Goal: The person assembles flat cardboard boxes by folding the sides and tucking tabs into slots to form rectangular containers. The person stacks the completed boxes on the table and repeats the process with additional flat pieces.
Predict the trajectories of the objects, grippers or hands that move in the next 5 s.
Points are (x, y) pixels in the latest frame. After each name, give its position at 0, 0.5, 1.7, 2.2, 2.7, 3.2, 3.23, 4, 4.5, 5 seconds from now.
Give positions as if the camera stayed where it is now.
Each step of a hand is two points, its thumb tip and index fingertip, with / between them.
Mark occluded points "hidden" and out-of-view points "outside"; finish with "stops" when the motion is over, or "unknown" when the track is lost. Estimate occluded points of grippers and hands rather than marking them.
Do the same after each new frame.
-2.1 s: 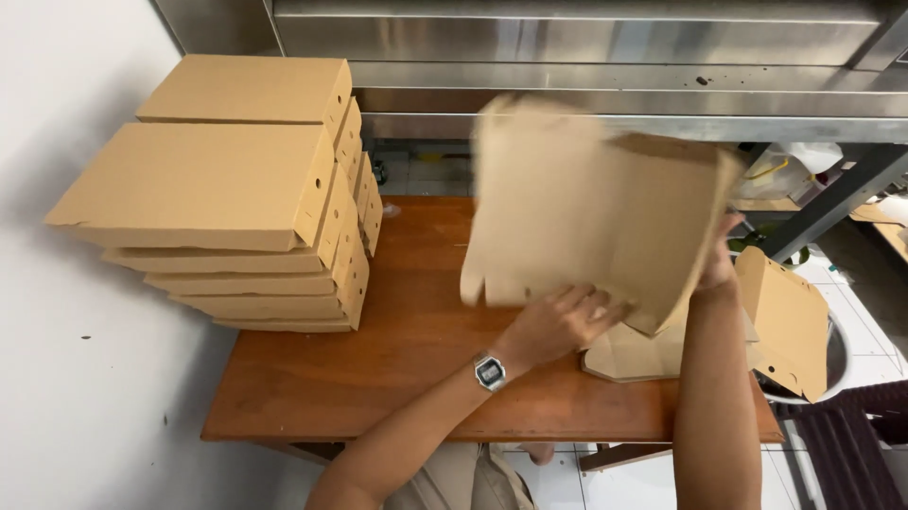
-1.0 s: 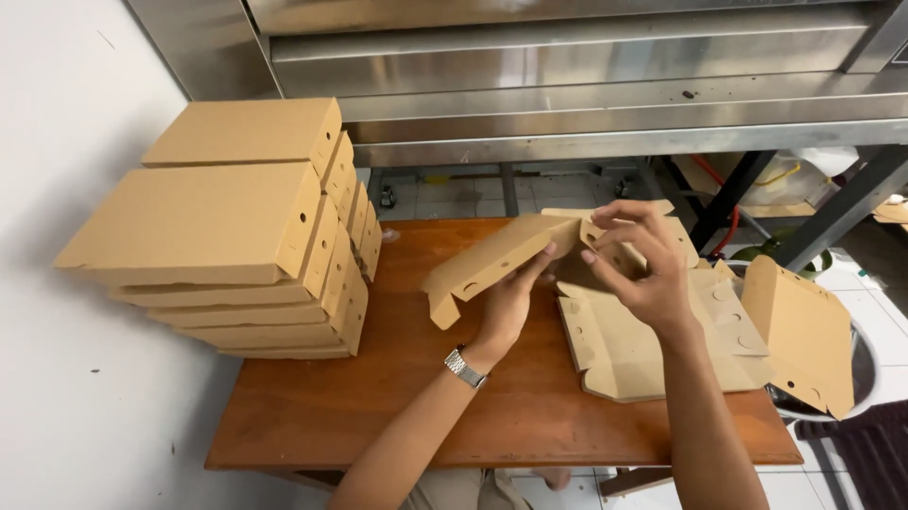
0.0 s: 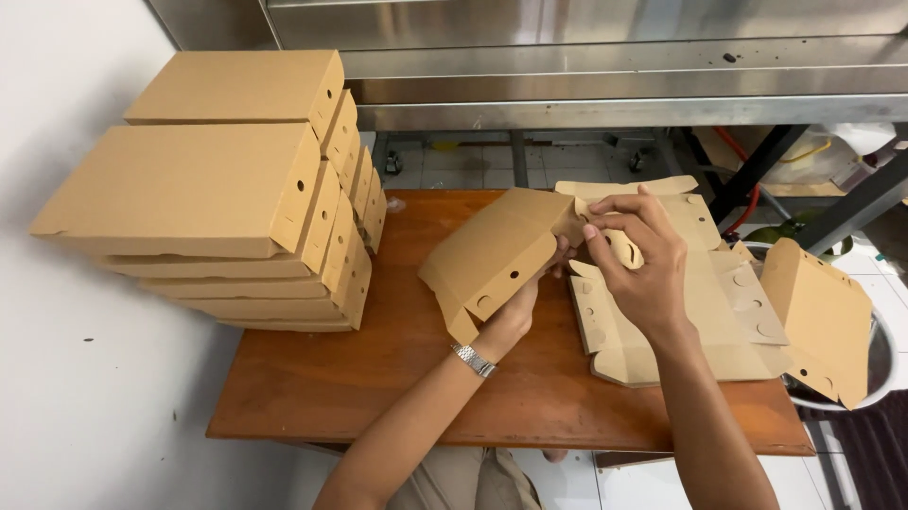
brown cardboard box: (514, 252) (506, 257) (505, 259) (508, 271) (513, 274) (505, 269) (509, 268) (526, 226) (521, 234) (538, 240)
left hand: (565, 235)/(564, 247) (557, 235)/(547, 243) (528, 232)/(547, 215) (534, 236)/(545, 215) (544, 255)/(547, 229) (578, 260)/(571, 224) (578, 261)/(571, 225) (477, 211)/(454, 192) (451, 203)/(425, 182) (465, 197)/(450, 178)
right hand: (588, 226)/(589, 228) (591, 222)/(590, 230) (592, 228)/(594, 236) (583, 238)/(584, 243) (576, 249)/(586, 205) (559, 274)/(576, 181) (565, 262)/(576, 182) (599, 249)/(626, 183) (591, 218)/(633, 167) (612, 204)/(623, 172)

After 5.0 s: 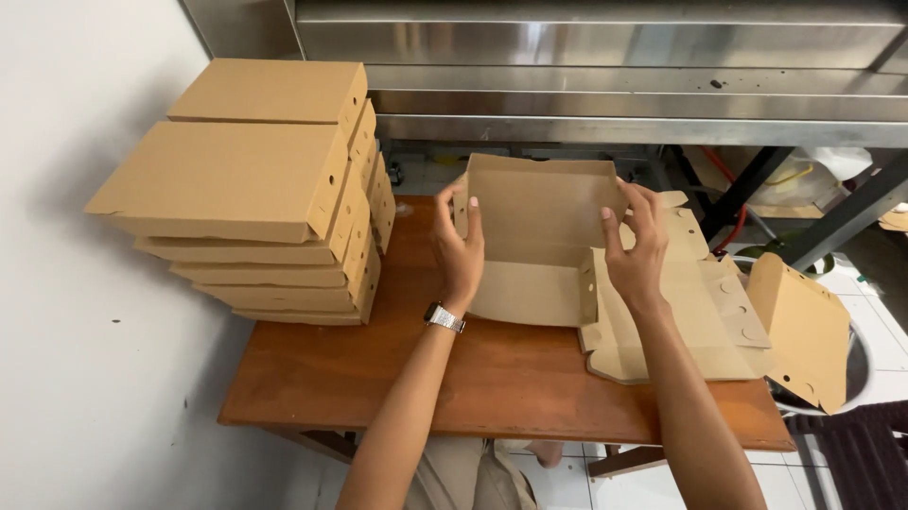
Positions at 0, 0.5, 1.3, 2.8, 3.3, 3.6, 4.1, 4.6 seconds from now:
brown cardboard box: (539, 241) (541, 255) (543, 256) (544, 266) (544, 264) (544, 268) stops
left hand: (473, 199)/(459, 181) (475, 198)/(474, 200) (472, 198)/(469, 182) (570, 241)/(559, 236) (562, 240)/(555, 228) (565, 243)/(559, 225) (563, 246)/(555, 232) (562, 239)/(563, 234)
right hand: (607, 210)/(618, 180) (620, 197)/(620, 213) (622, 206)/(632, 206) (583, 232)/(581, 231) (580, 228)/(579, 227) (581, 230)/(579, 227) (578, 232)/(577, 231) (584, 233)/(585, 230)

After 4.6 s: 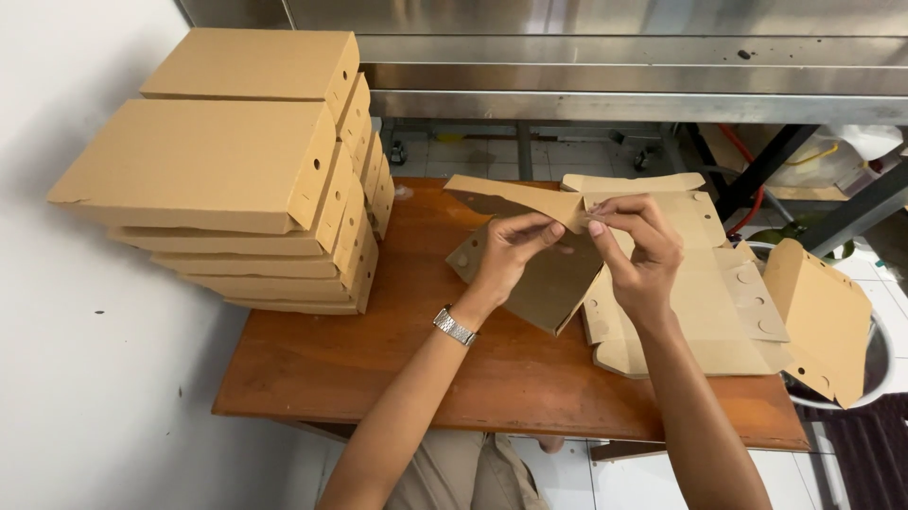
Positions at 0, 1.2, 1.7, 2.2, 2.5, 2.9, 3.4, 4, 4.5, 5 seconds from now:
brown cardboard box: (542, 261) (533, 256) (541, 263) (525, 228) (523, 222) (513, 227) (578, 187) (536, 208) (540, 218) (535, 220)
left hand: (566, 227)/(568, 222) (572, 239)/(565, 216) (565, 229)/(555, 204) (562, 224)/(562, 220) (557, 221)/(558, 219) (567, 229)/(560, 232) (574, 280)/(580, 272) (602, 249)/(604, 251) (621, 300)/(624, 265) (607, 277)/(608, 263)
right hand: (591, 222)/(592, 219) (582, 229)/(587, 226) (571, 231)/(575, 220) (571, 225)/(573, 218) (565, 224)/(567, 217) (566, 246)/(599, 195) (631, 207)/(679, 161) (587, 246)/(603, 224) (627, 240)/(630, 244) (634, 243)/(634, 254)

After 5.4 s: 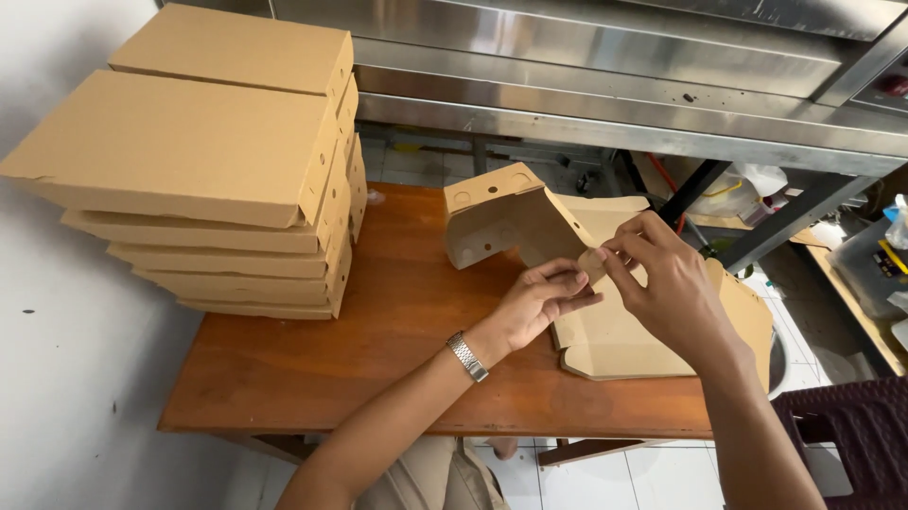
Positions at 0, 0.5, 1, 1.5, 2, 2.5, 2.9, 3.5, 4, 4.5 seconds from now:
brown cardboard box: (525, 222) (523, 226) (518, 230) (524, 229) (516, 227) (513, 221) (524, 216) (520, 232) (516, 236) (510, 260)
left hand: (584, 277)/(584, 269) (591, 280)/(592, 263) (592, 280)/(589, 264) (592, 276)/(589, 259) (583, 268)/(583, 260) (576, 253)/(567, 235) (513, 200)/(515, 202) (474, 220)/(444, 208) (454, 214)/(449, 229) (441, 231)/(454, 217)
right hand: (603, 255)/(609, 261) (605, 274)/(612, 283) (600, 277)/(609, 285) (606, 273)/(613, 280) (597, 274)/(600, 274) (575, 284)/(594, 254) (604, 260)/(603, 227) (566, 225)/(577, 230) (573, 232)/(573, 239) (570, 254)/(562, 231)

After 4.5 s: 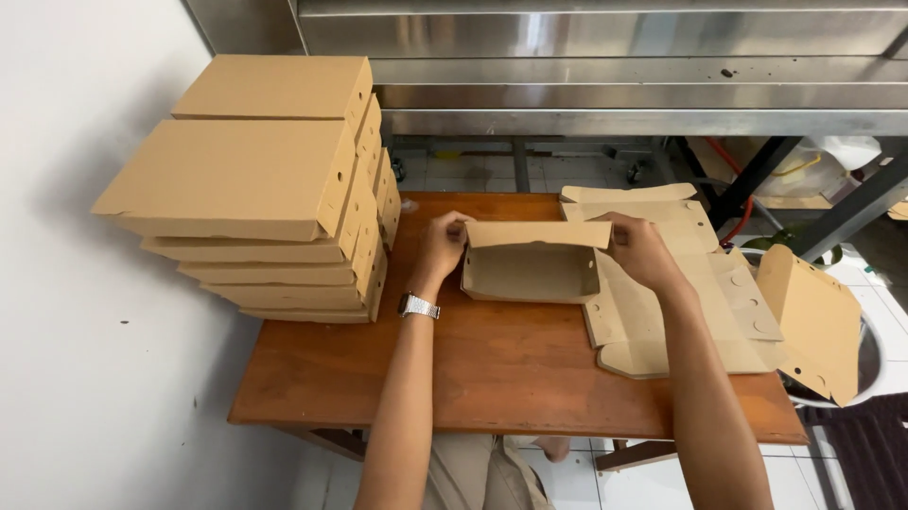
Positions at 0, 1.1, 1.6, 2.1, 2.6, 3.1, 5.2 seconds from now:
brown cardboard box: (533, 259) (595, 153) (557, 170) (515, 155) (508, 123) (504, 119) (258, 45)
left hand: (464, 235)/(476, 220) (556, 191)/(583, 48) (524, 162)/(566, 133) (476, 152)/(493, 137) (508, 211)/(502, 162) (498, 156)/(523, 116) (247, 95)/(243, 24)
right hand: (597, 249)/(586, 227) (599, 175)/(651, 61) (571, 151)/(599, 92) (491, 300)/(468, 233) (550, 250)/(542, 233) (531, 241)/(531, 227) (738, 145)/(681, 96)

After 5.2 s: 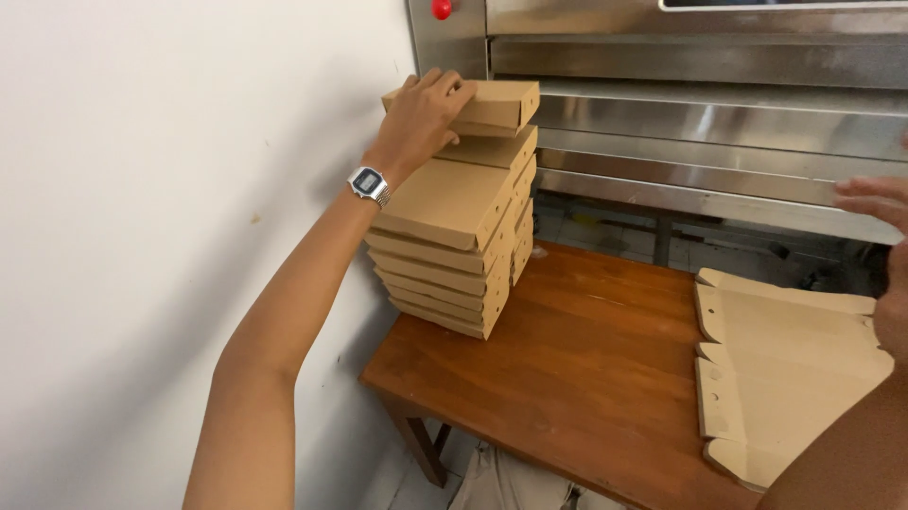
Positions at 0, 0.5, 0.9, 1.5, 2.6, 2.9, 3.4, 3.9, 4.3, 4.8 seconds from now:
brown cardboard box: (475, 106) (482, 121) (485, 122) (469, 127) stops
flat cardboard box blank: (794, 371) (794, 371) (794, 371) (794, 371) (794, 371) (698, 313) (725, 296) (728, 297) (676, 325) (686, 264)
left hand: (454, 139)/(469, 92) (450, 150)/(466, 121) (451, 149)/(469, 121) (657, 274)/(629, 289) (643, 363)/(640, 365) (643, 364)/(639, 364) (648, 360)/(633, 362) (634, 309)/(676, 353) (587, 275)/(639, 303) (543, 244)/(622, 258)
right hand: outside/(855, 183) (905, 231)/(849, 180) (867, 216)/(833, 185) outside/(875, 188) (696, 411)/(713, 378) (706, 406)/(726, 384) (830, 362)/(826, 382) outside/(894, 446) (879, 449)/(856, 444) (812, 310)/(830, 291)

